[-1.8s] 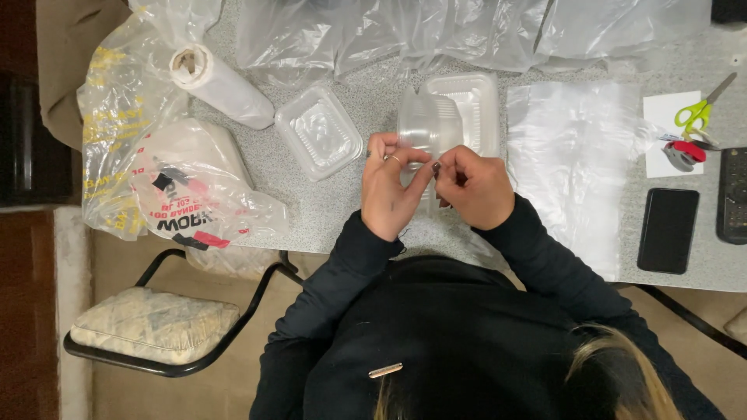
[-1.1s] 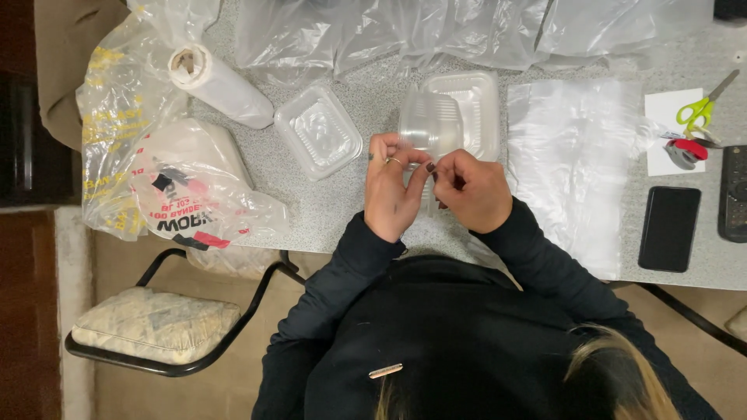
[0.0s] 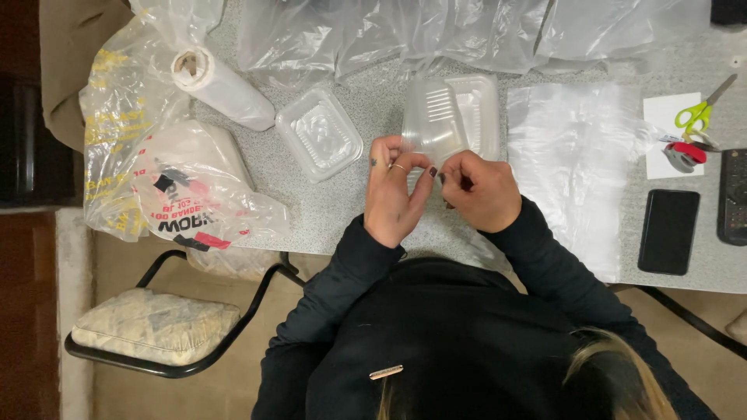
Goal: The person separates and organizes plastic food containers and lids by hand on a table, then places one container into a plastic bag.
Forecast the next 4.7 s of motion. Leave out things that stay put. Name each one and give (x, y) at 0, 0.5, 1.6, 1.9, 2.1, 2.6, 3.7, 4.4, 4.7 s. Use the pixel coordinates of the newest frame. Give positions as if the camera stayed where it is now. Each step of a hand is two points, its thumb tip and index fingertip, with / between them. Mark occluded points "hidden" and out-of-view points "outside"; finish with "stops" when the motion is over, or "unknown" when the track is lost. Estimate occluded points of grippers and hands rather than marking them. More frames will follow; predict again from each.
small bunch of clear plastic containers: (430, 126) (403, 125) (403, 124) (404, 124) (407, 126) (344, 141) (321, 147) (327, 145) (332, 140)
clear plastic container: hidden (442, 120) (427, 129) (427, 124) (438, 132) (496, 102) (459, 107) (457, 119) (456, 119)
left hand: (430, 172)/(426, 165) (416, 169)/(411, 160) (423, 170)/(420, 160) (422, 173)/(417, 164) (413, 171)/(409, 164) (296, 162)/(299, 161) (270, 169)/(273, 168) (277, 169)/(283, 166) (287, 165)/(291, 162)
right hand: (446, 175)/(448, 172) (448, 173)/(453, 169) (430, 169)/(439, 122) (430, 174)/(431, 125) (457, 155)/(456, 106) (557, 79)/(554, 68) (438, 160)/(432, 162) (451, 134)/(436, 120) (451, 157)/(431, 122)

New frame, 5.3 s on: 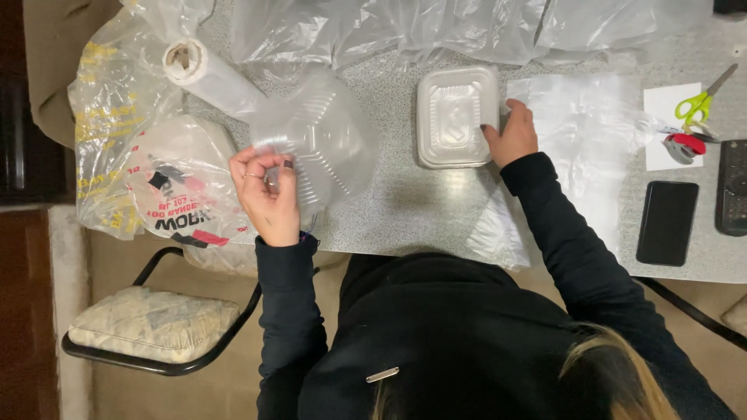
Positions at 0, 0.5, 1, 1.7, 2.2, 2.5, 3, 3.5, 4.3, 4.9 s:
small bunch of clear plastic containers: (312, 140) (366, 124) (423, 108) (433, 118) stops
tall stack of clear plastic containers: (458, 118) (495, 115) (637, 87) (577, 109) hidden hidden (572, 137) (553, 132) hidden (621, 167)
clear plastic container: hidden hidden hidden hidden hidden hidden hidden hidden (461, 125) (481, 128)
left hand: (287, 164)/(285, 165) (380, 165)/(372, 157) (440, 147)/(440, 140) (465, 160)/(455, 147) (459, 167)/(460, 157) (452, 165)/(453, 157) (447, 164)/(445, 161) (453, 180)/(446, 167) (437, 160)/(427, 123) (453, 166)/(429, 159)
right hand: (486, 128)/(511, 101) (520, 138)/(533, 119) (597, 135)/(609, 102) (528, 141)/(532, 109) (531, 134)/(537, 105) (527, 136)/(537, 108) (496, 148)/(498, 125) (488, 150)/(493, 130) (485, 131)/(477, 112) (480, 137)/(475, 120)

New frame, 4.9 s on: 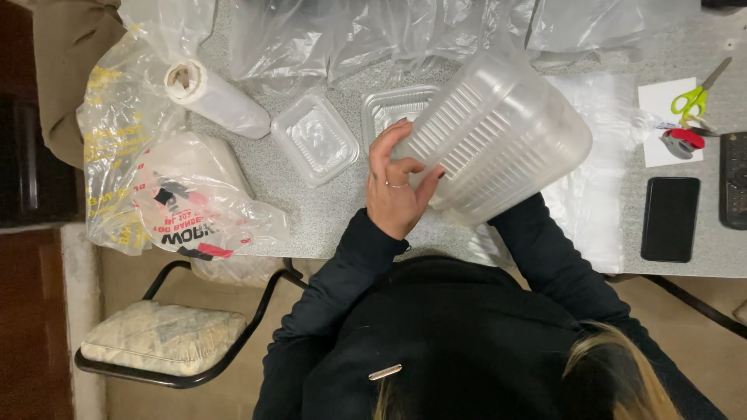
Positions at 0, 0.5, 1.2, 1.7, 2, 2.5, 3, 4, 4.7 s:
small bunch of clear plastic containers: (398, 115) (398, 115) (398, 115) (398, 115) (398, 115) (398, 115) (398, 115) (389, 109) (373, 135)
tall stack of clear plastic containers: (514, 147) (520, 152) (531, 154) (661, 95) (646, 92) (482, 167) (455, 161) (506, 120) (456, 126)
clear plastic container: (465, 128) (470, 140) (411, 110) (413, 139) (419, 153) (419, 170) hidden hidden hidden
left hand: (441, 167)/(416, 161) (469, 198)/(427, 194) (365, 148)/(340, 149) (347, 138)/(349, 129) (352, 138)/(357, 131) (396, 128)/(402, 122) (372, 121)/(399, 115) (371, 147)/(368, 137) (378, 180)/(381, 167)
right hand: (468, 138)/(463, 121) (488, 209)/(483, 194) (503, 218)/(500, 205) (520, 223)/(517, 211) (524, 142)/(520, 130) (495, 115)/(492, 99) (479, 131)/(473, 109) (543, 136)/(547, 121) (489, 135)/(514, 109)

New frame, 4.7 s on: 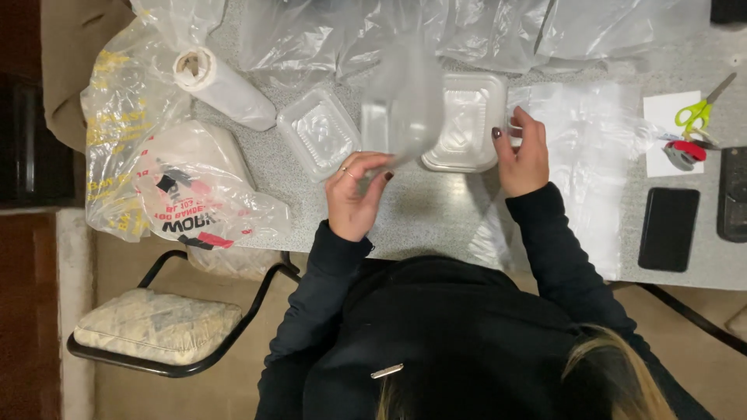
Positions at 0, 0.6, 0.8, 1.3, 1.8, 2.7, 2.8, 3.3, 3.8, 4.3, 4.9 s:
small bunch of clear plastic containers: (403, 103) (453, 169) (428, 174) (415, 157) (432, 141) (438, 136) (438, 137) (443, 139) (364, 126) (334, 149) (367, 150)
clear plastic container: hidden hidden hidden hidden hidden hidden hidden (460, 140) (482, 117) (469, 118) (462, 123)
left hand: (384, 173)/(388, 159) (440, 241)/(449, 202) (432, 198)/(438, 169) (413, 208)/(417, 188) (443, 211)/(442, 188) (442, 200)/(443, 181) (435, 193)/(435, 176) (419, 179)/(436, 158) (354, 156)/(360, 138) (318, 163)/(324, 143) (362, 167)/(338, 126)
right hand: (495, 136)/(520, 111) (495, 196)/(504, 148) (451, 224)/(470, 178) (436, 237)/(445, 226) (447, 196)/(452, 188) (458, 177)/(461, 183) (458, 175)/(462, 180) (461, 166)/(464, 168) (516, 131)/(515, 136) (517, 101)/(511, 107) (453, 159)/(437, 126)

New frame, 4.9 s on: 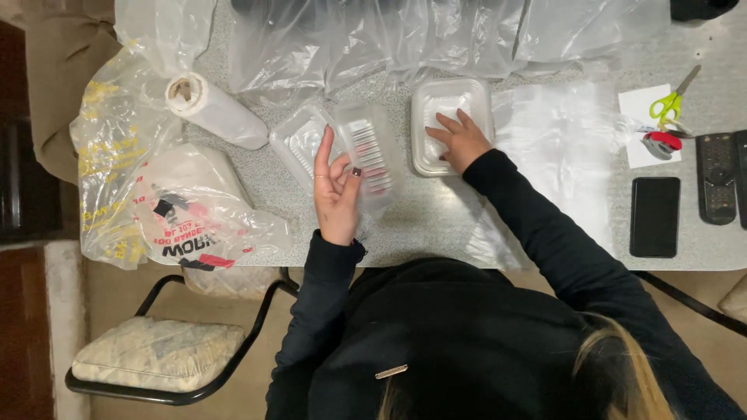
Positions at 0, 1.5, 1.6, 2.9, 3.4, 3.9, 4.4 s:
small bunch of clear plastic containers: (363, 154) (432, 132) (432, 132) (426, 131) (420, 134) stops
left hand: (359, 171)/(332, 132) (440, 186)/(436, 161) (440, 186)/(437, 162) (435, 184)/(434, 162) (432, 183)/(428, 160) (428, 183)/(429, 155) (427, 185)/(427, 154)
right hand: (446, 160)/(428, 129) (446, 177)/(444, 173) (447, 177)/(446, 174) (442, 181)/(443, 181) stops

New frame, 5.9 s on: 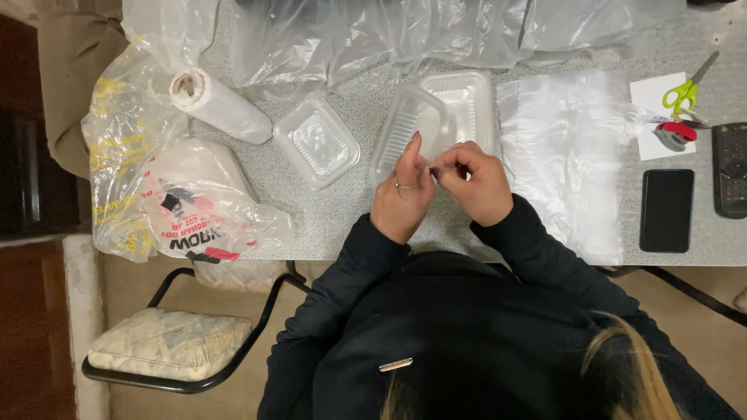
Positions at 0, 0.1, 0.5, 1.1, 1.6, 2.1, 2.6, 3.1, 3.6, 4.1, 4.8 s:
small bunch of clear plastic containers: (412, 133) (412, 137) (413, 139) (413, 137) (409, 139) (417, 148) (420, 132) (382, 137) (356, 183) (365, 182) (430, 132)
clear plastic container: hidden hidden hidden hidden hidden hidden hidden (433, 153) (462, 108) (450, 116) hidden
left hand: (427, 172)/(413, 137) (426, 172)/(411, 139) (426, 175)/(407, 139) (425, 173)/(406, 140) (422, 174)/(417, 146) (425, 186)/(425, 160) (429, 170)/(427, 135) (364, 156)/(349, 123) (327, 178)/(316, 155) (348, 187)/(337, 162) (429, 175)/(426, 143)
right hand: (441, 173)/(440, 172) (441, 170)/(439, 168) (435, 170)/(435, 171) (435, 168)/(444, 174) (441, 165)/(444, 165) (450, 155)/(452, 155) (444, 164)/(446, 166) (471, 160)/(473, 159) (514, 64)/(506, 62) (497, 69)/(503, 67) (443, 171)/(439, 168)

